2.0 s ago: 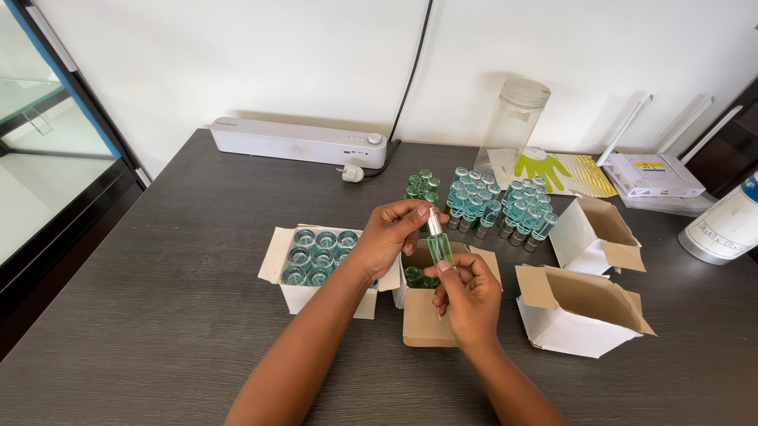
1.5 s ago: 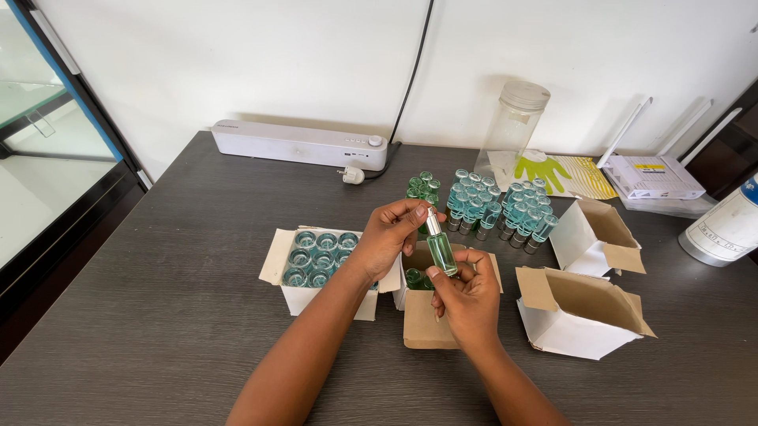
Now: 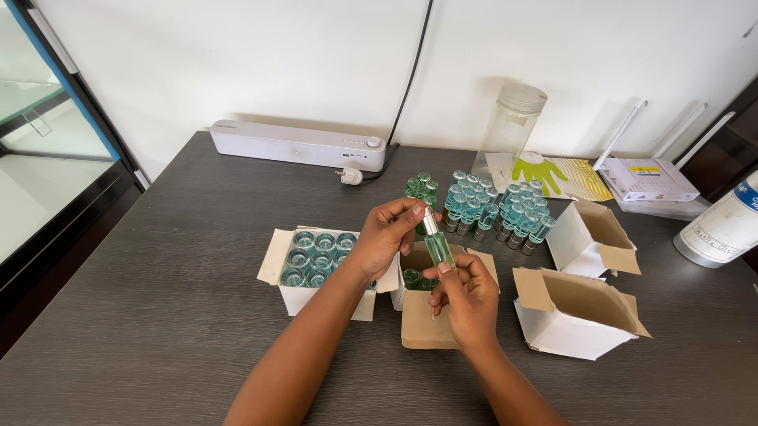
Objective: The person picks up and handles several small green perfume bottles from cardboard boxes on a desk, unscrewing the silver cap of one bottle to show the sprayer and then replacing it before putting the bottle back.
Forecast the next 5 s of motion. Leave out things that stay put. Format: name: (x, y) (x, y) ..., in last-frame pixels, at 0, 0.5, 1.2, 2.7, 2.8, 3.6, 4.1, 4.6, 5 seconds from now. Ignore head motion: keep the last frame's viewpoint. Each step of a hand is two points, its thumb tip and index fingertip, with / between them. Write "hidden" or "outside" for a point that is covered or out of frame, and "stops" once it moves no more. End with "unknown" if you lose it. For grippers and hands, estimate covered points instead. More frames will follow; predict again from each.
right hand: (442, 265)/(443, 266) (431, 270)/(450, 261) (447, 263)/(437, 269) (444, 263)/(438, 257) (436, 267)/(447, 251) (443, 264)/(437, 258) (433, 268)/(451, 263) (439, 265)/(441, 264) (432, 269)/(446, 257)

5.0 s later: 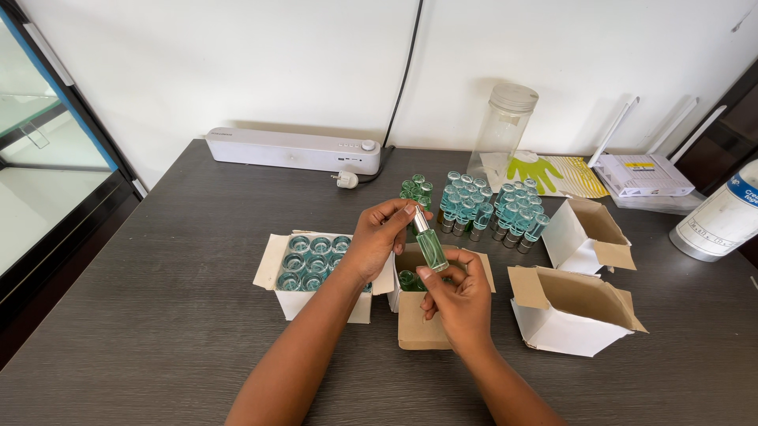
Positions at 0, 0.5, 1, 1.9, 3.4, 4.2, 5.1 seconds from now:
right hand: (426, 270)/(440, 258) (429, 269)/(442, 266) (443, 264)/(437, 274) (439, 265)/(439, 268) (430, 269)/(449, 255) (446, 260)/(436, 263) (443, 262)/(438, 268)

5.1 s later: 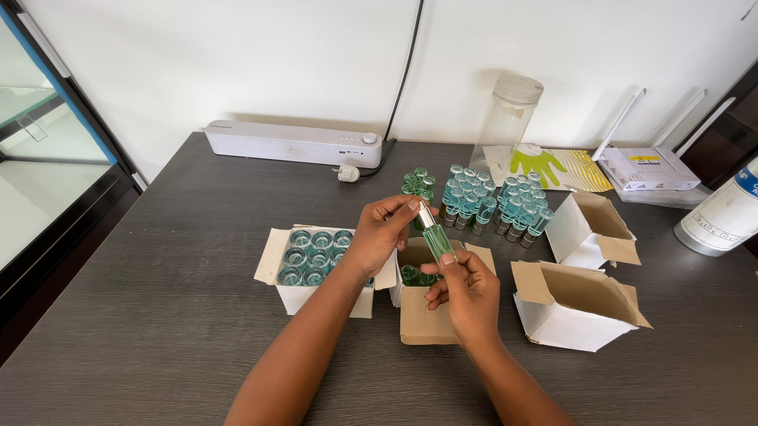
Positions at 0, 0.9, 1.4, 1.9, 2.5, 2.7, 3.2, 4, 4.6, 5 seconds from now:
green glass perfume bottle: (436, 239) (439, 237) (438, 239) (435, 242) (435, 241) (436, 241) (437, 241) (446, 242) (476, 230) (461, 244)
silver bottle cap: hidden hidden hidden (396, 198) (407, 201) (412, 205) (416, 207) (426, 215) (447, 214) (437, 249)
left hand: (419, 201)/(429, 200) (421, 201)/(428, 196) (407, 201)/(419, 197) (395, 194)/(392, 180) (413, 201)/(404, 186) (418, 206)/(409, 188) (421, 212)/(413, 190) (428, 224)/(426, 193) (403, 198)/(410, 180) (404, 200)/(407, 182)
right hand: (446, 256)/(441, 262) (446, 257)/(451, 253) (456, 255)/(447, 261) (451, 256)/(444, 261) (451, 256)/(443, 259) (451, 256)/(444, 258) (452, 256)/(446, 265) (471, 250)/(441, 267) (491, 236)/(491, 236) (463, 246)/(467, 222)

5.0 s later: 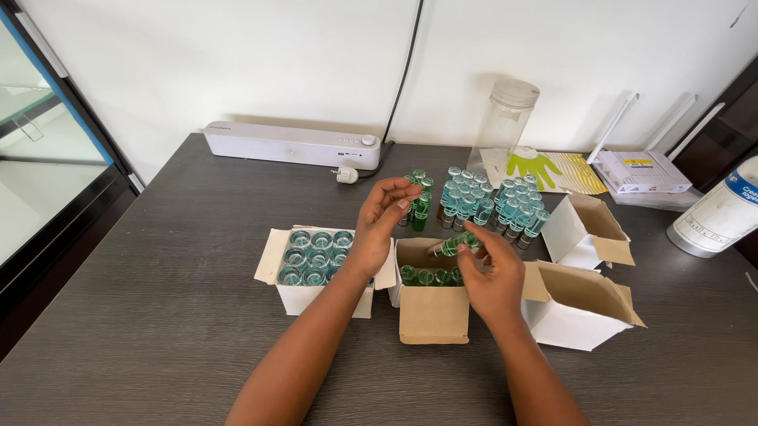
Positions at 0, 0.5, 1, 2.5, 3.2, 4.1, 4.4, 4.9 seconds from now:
green glass perfume bottle: (461, 244) (453, 254) (455, 260) stops
shiny green bottle cap: (419, 221) (419, 221) (419, 221) (419, 221) (419, 221) (418, 221) (424, 215) (401, 188)
left hand: (405, 201)/(408, 183) (418, 211)/(421, 197) (439, 263)/(446, 266) (430, 238)/(441, 241) (379, 199)/(394, 197) (373, 195)/(387, 195) (376, 196)/(386, 193) (395, 185)/(401, 190)
right hand: (463, 246)/(466, 223) (450, 256)/(442, 237) (450, 260)/(441, 251) (466, 246)/(450, 240) (467, 202)/(460, 198) (417, 203)/(432, 204) (427, 190)/(441, 191) (431, 225)/(442, 215)

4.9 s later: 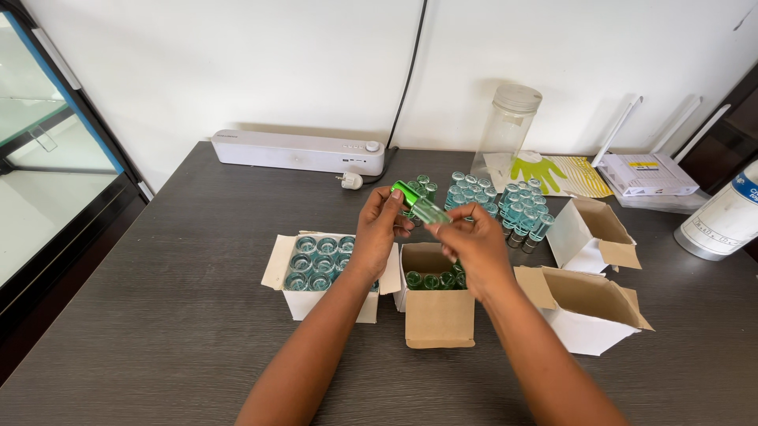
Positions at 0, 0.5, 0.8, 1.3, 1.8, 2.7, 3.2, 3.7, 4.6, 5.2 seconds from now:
green glass perfume bottle: (430, 214) (430, 253) (430, 258) (435, 264) (435, 266) (436, 267) (441, 269) stops
shiny green bottle cap: (405, 193) (421, 225) (427, 230) (432, 236) (432, 238) (434, 239) (441, 238) (434, 241) stops
left hand: (399, 190)/(405, 194) (428, 219)/(425, 207) (436, 230)/(431, 209) (439, 235)/(435, 214) (441, 236)/(438, 215) (442, 237)/(440, 223) (446, 241)/(441, 214) (445, 241)/(437, 213) (443, 239)/(433, 217) (442, 240)/(432, 220)
right hand: (436, 229)/(446, 218) (420, 270)/(439, 255) (416, 274)/(436, 267) (426, 281)/(442, 279) (428, 281)/(445, 284) (435, 280)/(442, 284) (439, 278)/(442, 275) (430, 283)/(443, 277) (446, 278)/(446, 280) (432, 283)/(446, 273)

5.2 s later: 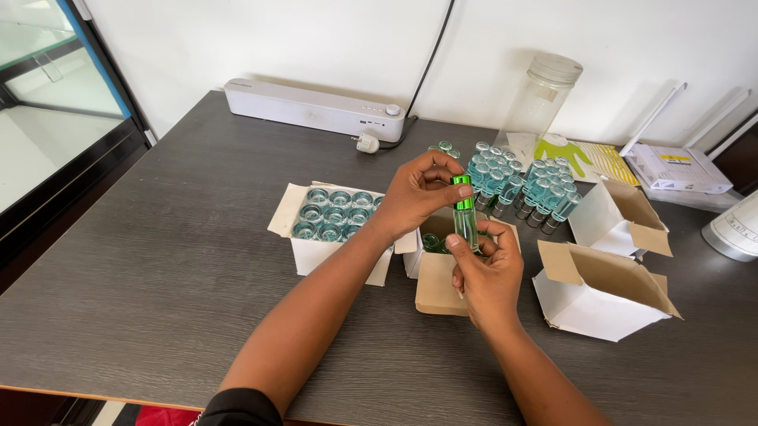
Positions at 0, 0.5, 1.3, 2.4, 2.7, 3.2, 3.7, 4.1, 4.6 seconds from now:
shiny green bottle cap: (463, 192) (459, 193) (458, 191) (443, 170) (423, 187) (430, 193) stops
left hand: (469, 190)/(459, 169) (468, 187)/(458, 163) (461, 179)/(465, 158) (430, 156)/(449, 149) (427, 166)/(438, 176) (460, 176)/(462, 177) (454, 170)/(458, 170) (457, 167)/(463, 168) (454, 166)/(466, 172)
right hand: (453, 237)/(468, 229) (457, 235)/(463, 238) (471, 234)/(461, 242) (482, 235)/(448, 238) (482, 233)/(459, 234) (468, 234)/(476, 228) (464, 238)/(488, 232) (460, 240)/(481, 237) (471, 235)/(466, 244)

